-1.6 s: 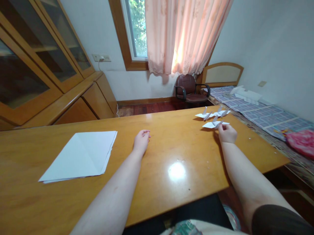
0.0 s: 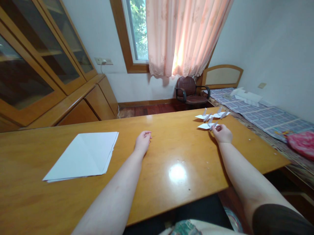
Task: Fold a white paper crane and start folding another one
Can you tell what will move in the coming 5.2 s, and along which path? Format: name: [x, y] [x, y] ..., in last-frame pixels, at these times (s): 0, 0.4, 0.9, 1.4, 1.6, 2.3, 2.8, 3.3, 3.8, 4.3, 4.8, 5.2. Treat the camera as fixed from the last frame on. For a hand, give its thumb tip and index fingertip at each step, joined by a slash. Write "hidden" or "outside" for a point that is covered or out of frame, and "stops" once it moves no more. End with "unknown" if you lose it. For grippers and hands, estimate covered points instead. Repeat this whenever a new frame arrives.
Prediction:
square white paper sheet: [84, 155] [84, 155] [84, 155] [84, 155] [84, 155] [87, 153] [88, 154] [88, 154] [88, 154] [87, 152] [129, 132] [159, 138]
left hand: [151, 134]/[151, 133] [151, 134]/[152, 135] [154, 138]/[154, 136] [110, 161]/[99, 150] [109, 160]/[98, 152] [102, 161]/[100, 166] [109, 158]/[101, 158] [111, 157]/[102, 158] [111, 156]/[102, 157] [101, 155]/[103, 153] [126, 154]/[132, 139] [156, 158]/[158, 144]
right hand: [213, 127]/[217, 130] [188, 135]/[191, 139] [165, 141]/[169, 131] unknown

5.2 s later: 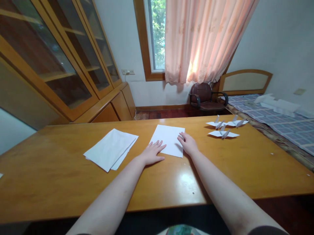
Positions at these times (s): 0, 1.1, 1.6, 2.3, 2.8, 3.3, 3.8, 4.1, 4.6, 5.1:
square white paper sheet: [168, 140] [170, 135] [165, 131] [172, 137] [163, 131] [166, 133] [164, 130] [164, 132] [164, 133] [163, 135]
left hand: [164, 158]/[167, 146] [160, 141]/[155, 132] [152, 137]/[152, 126] [157, 139]/[163, 135] [157, 138]/[152, 127] [166, 145]/[162, 135] [163, 139]/[164, 140] [156, 132]/[157, 132] [154, 135]/[153, 129] [170, 147]/[169, 137]
right hand: [179, 138]/[180, 134] [183, 132]/[185, 128] [186, 128]/[188, 125] [183, 129]/[179, 131] [174, 137]/[174, 137] [174, 135]/[174, 134] [176, 133]/[176, 136] [173, 137]/[173, 135] [177, 134]/[179, 137] [178, 136]/[179, 135]

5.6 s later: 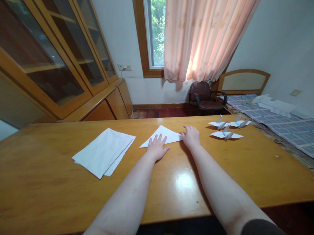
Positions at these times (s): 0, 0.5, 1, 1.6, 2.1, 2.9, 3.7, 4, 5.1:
square white paper sheet: [163, 135] [162, 135] [162, 135] [162, 134] [163, 134] [165, 132] [168, 131] [169, 131] [166, 132]
left hand: [170, 147]/[166, 137] [168, 147]/[161, 135] [167, 145]/[162, 134] [170, 149]/[166, 138] [157, 147]/[143, 141] [156, 140]/[151, 134] [158, 144]/[164, 138] [163, 145]/[165, 141] [163, 145]/[160, 137]
right hand: [180, 134]/[182, 129] [167, 148]/[169, 139] [178, 137]/[183, 130] [177, 136]/[177, 130] [177, 136]/[178, 130] [176, 137]/[178, 130] [186, 131]/[181, 127] [186, 127]/[184, 129] [180, 137]/[178, 135]

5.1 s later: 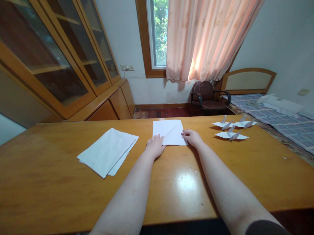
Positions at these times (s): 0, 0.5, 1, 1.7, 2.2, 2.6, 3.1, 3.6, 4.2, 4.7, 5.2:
square white paper sheet: [169, 132] [170, 131] [170, 131] [168, 134] [175, 128] [173, 132] [173, 135] [172, 137] stops
left hand: [166, 145]/[164, 137] [162, 145]/[163, 138] [160, 143]/[164, 139] [155, 131]/[149, 124] [165, 138]/[159, 125] [163, 139]/[162, 136] [162, 138]/[156, 128] [159, 137]/[156, 130] [180, 153]/[181, 142] [179, 153]/[177, 140] [175, 148]/[172, 138]

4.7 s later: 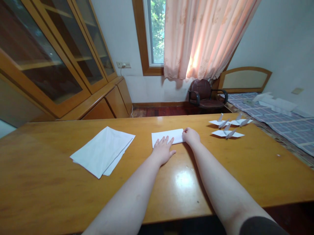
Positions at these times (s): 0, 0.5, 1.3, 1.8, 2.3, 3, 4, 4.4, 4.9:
left hand: [175, 151]/[174, 138] [172, 146]/[169, 137] [170, 145]/[167, 136] [169, 143]/[166, 135] unknown

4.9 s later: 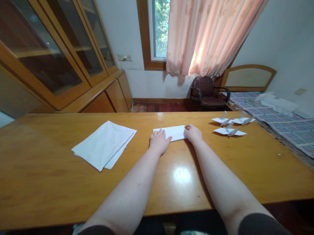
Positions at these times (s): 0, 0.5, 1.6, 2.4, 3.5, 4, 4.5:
left hand: [171, 138]/[166, 131] [170, 139]/[163, 130] [164, 139]/[162, 131] [164, 138]/[163, 130] [176, 147]/[177, 137] [175, 155]/[167, 142] [161, 148]/[155, 145]
right hand: [187, 130]/[185, 128] [187, 130]/[186, 128] [187, 128]/[186, 126] [173, 147]/[176, 142] [179, 134]/[181, 127] stops

